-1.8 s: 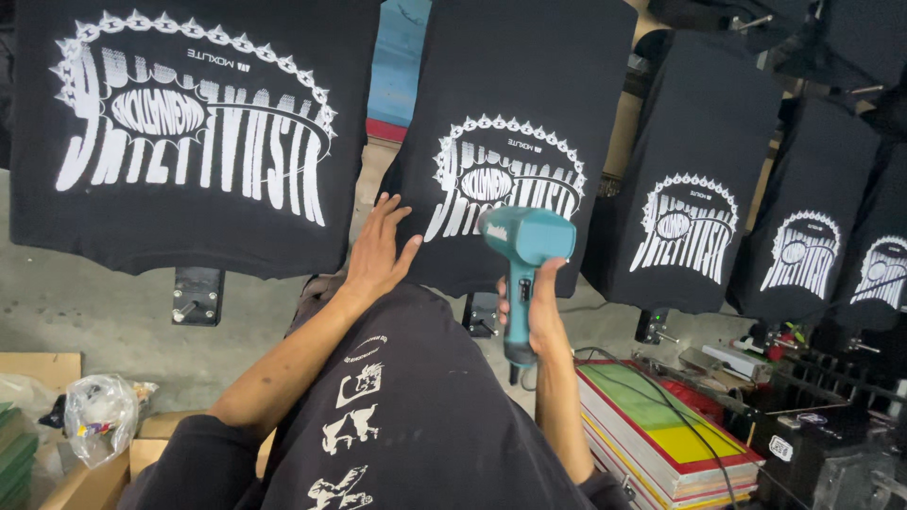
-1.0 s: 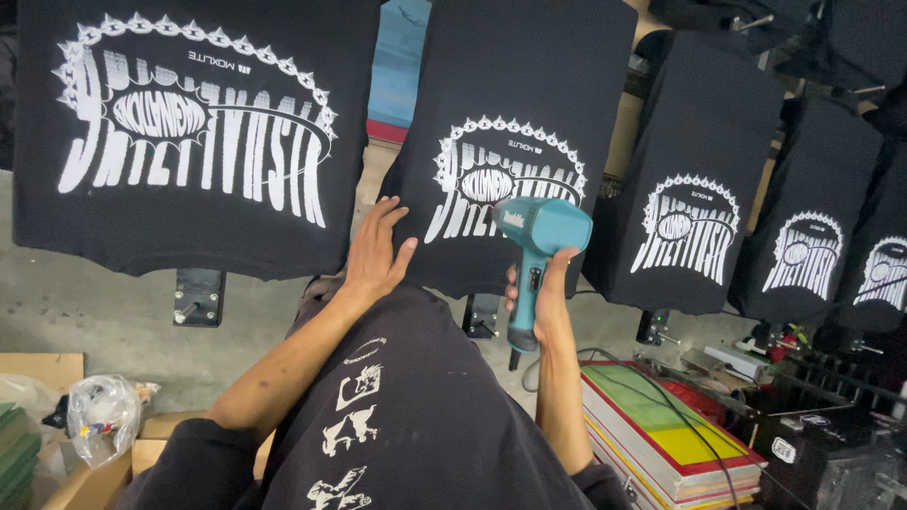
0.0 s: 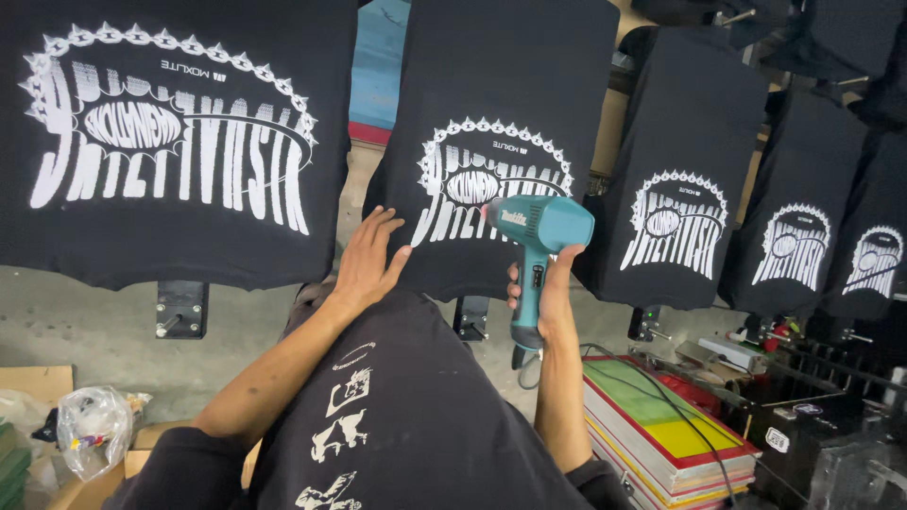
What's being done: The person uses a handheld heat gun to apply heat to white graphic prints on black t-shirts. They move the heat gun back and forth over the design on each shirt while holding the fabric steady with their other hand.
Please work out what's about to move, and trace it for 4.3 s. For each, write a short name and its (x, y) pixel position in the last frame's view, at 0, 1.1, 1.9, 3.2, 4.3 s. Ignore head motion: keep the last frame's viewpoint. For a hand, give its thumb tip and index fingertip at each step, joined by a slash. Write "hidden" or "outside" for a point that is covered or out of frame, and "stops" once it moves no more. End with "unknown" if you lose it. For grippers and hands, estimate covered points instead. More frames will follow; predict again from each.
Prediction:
teal Makita heat gun: (540, 244) (555, 242) (557, 219) (538, 216) (522, 229)
left hand: (412, 256)/(403, 229) (407, 254)/(397, 229) (416, 257)/(406, 230) (400, 247)/(388, 222) (396, 244)/(379, 214)
right hand: (588, 251)/(518, 264) (600, 254)/(534, 262) (606, 224)/(538, 242) (584, 215)/(521, 237) (567, 231)/(505, 255)

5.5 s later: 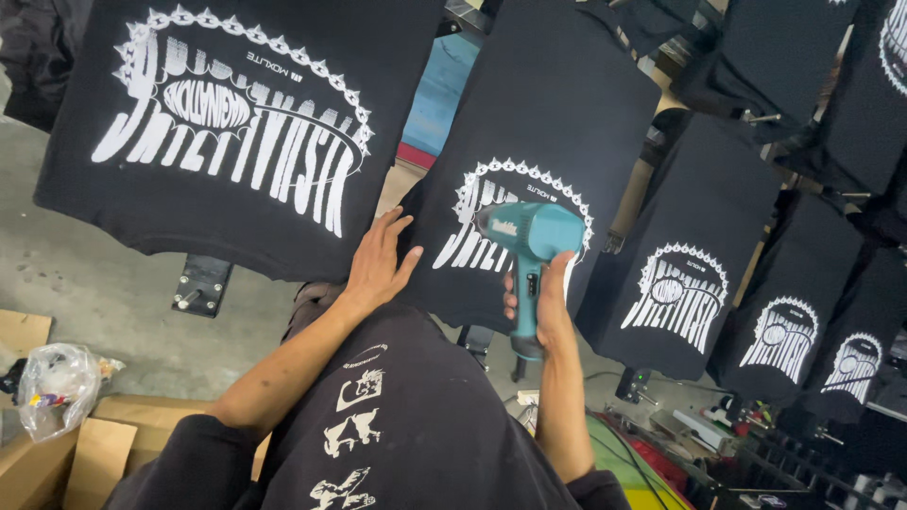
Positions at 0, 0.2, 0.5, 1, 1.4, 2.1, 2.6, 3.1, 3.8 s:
teal Makita heat gun: (533, 254) (548, 238) (579, 254) (535, 225) (536, 210) (617, 235) (626, 240) (613, 234) (594, 225)
left hand: (422, 256)/(413, 225) (422, 256)/(413, 225) (420, 254)/(411, 224) (426, 257)/(418, 226) (430, 267)/(422, 234) (455, 278)/(448, 247) stops
right hand: (579, 257)/(513, 278) (595, 249)/(529, 261) (628, 262)/(557, 272) (579, 236)/(502, 249) (554, 210)/(502, 236) (641, 237)/(578, 250) (661, 249)/(590, 257) (657, 244)/(582, 249) (637, 233)/(564, 241)

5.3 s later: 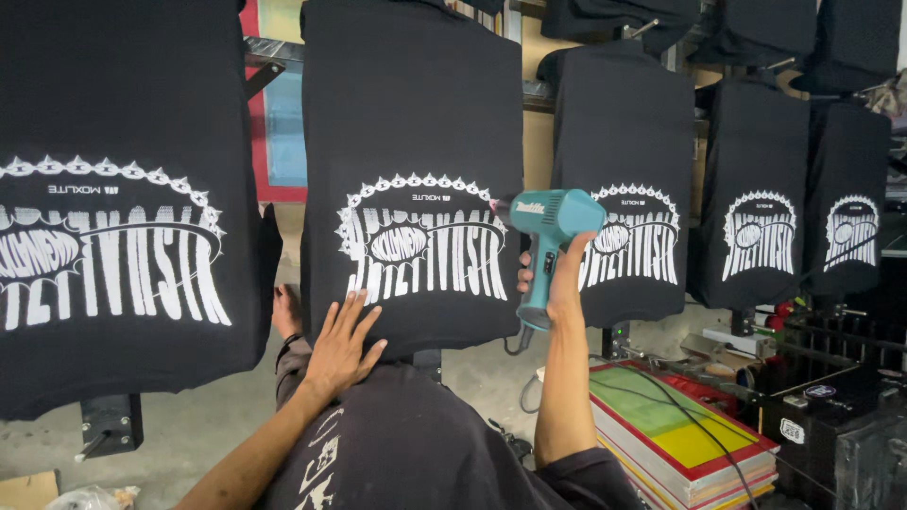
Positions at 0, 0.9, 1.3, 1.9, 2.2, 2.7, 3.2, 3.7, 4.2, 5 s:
teal Makita heat gun: (550, 237) (454, 208) (419, 217) (411, 224) (401, 230) (388, 239) (387, 235) (385, 248) (385, 248) (408, 221)
left hand: (388, 350)/(382, 314) (351, 341)/(331, 312) (326, 351)/(296, 324) (306, 350)/(276, 322) (309, 348)/(279, 319) (311, 347)/(283, 318) (313, 347)/(285, 317) (317, 345)/(293, 314) stops
right hand: (597, 241)/(532, 252) (496, 200)/(443, 234) (457, 204)/(413, 243) (454, 214)/(406, 249) (442, 216)/(394, 250) (423, 227)/(387, 265) (422, 233)/(385, 272) (414, 241)/(379, 284) (418, 230)/(386, 279) (445, 218)/(398, 260)

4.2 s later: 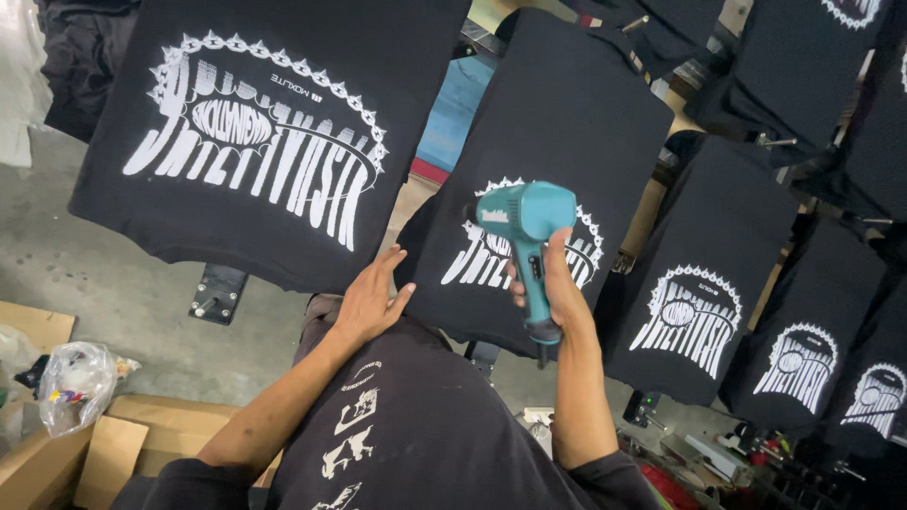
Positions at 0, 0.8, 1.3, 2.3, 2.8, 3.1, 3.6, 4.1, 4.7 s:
teal Makita heat gun: (527, 235) (558, 220) (562, 221) (570, 223) (591, 227) (598, 231) (598, 239) (593, 234) (604, 239)
left hand: (415, 293)/(406, 259) (415, 294)/(407, 260) (413, 295)/(405, 260) (425, 302)/(425, 270) (438, 331)/(456, 293) (437, 331)/(459, 293) (435, 331)/(455, 288) stops
right hand: (572, 232)/(508, 263) (598, 230)/(527, 250) (607, 232)/(535, 240) (610, 236)/(542, 240) (626, 239)/(556, 245) (635, 245)/(565, 250) (649, 255)/(569, 257) (642, 247)/(567, 250) (652, 251)/(578, 251)

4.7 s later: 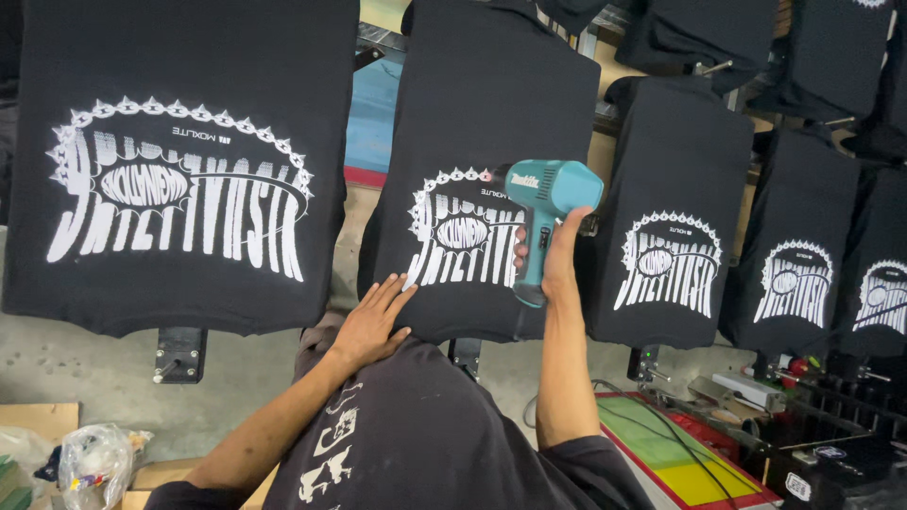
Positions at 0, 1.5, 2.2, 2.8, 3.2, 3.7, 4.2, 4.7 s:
teal Makita heat gun: (546, 211) (570, 215) (587, 225) (606, 249) (607, 275) (585, 329) (585, 289) (567, 215)
left hand: (410, 340)/(418, 294) (408, 338)/(414, 296) (411, 340)/(419, 299) (425, 347)/(440, 303) (437, 341)/(449, 298) (433, 346)/(452, 304) (419, 316)/(428, 272) (443, 234)/(438, 193)
right hand: (592, 213)/(525, 229) (610, 220)/(543, 233) (625, 233)/(560, 242) (645, 256)/(581, 266) (647, 284)/(583, 292) (623, 340)/(566, 348) (616, 305)/(553, 306) (611, 225)/(538, 240)

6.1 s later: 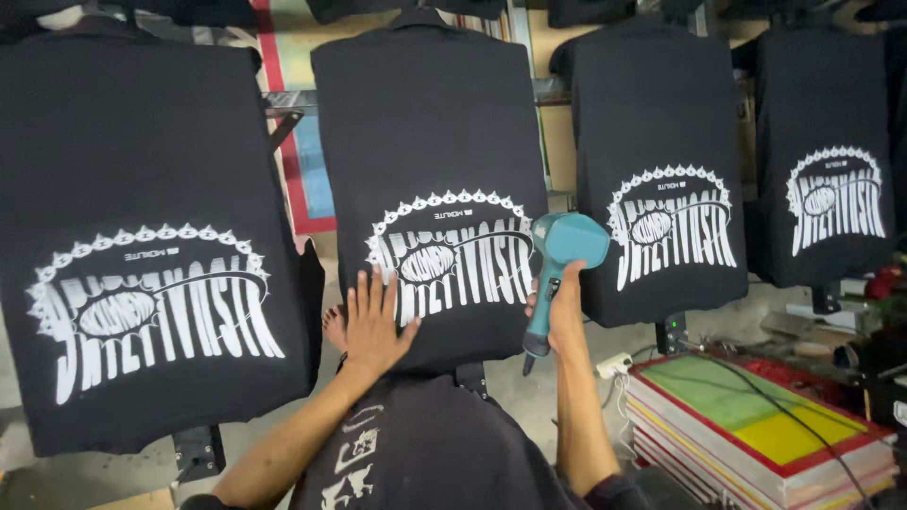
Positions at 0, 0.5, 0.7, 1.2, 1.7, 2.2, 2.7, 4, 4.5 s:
teal Makita heat gun: (561, 264) (495, 292) (478, 320) (468, 369) (660, 446) outside (692, 433) (560, 439) (552, 453)
left hand: (420, 329)/(394, 281) (418, 372)/(399, 322) (409, 381)/(389, 330) (391, 390)/(368, 337) (469, 383)/(459, 328) (561, 341)/(553, 295) (545, 287)/(534, 246) (411, 499)/(367, 499) (393, 509)/outside
right hand: (587, 269)/(535, 285) (540, 291)/(485, 322) (503, 323)/(467, 353) (486, 384)/(456, 397) (666, 500)/(607, 450) outside (726, 505)/(640, 454) (641, 452)/(558, 462) (617, 496)/(514, 438)

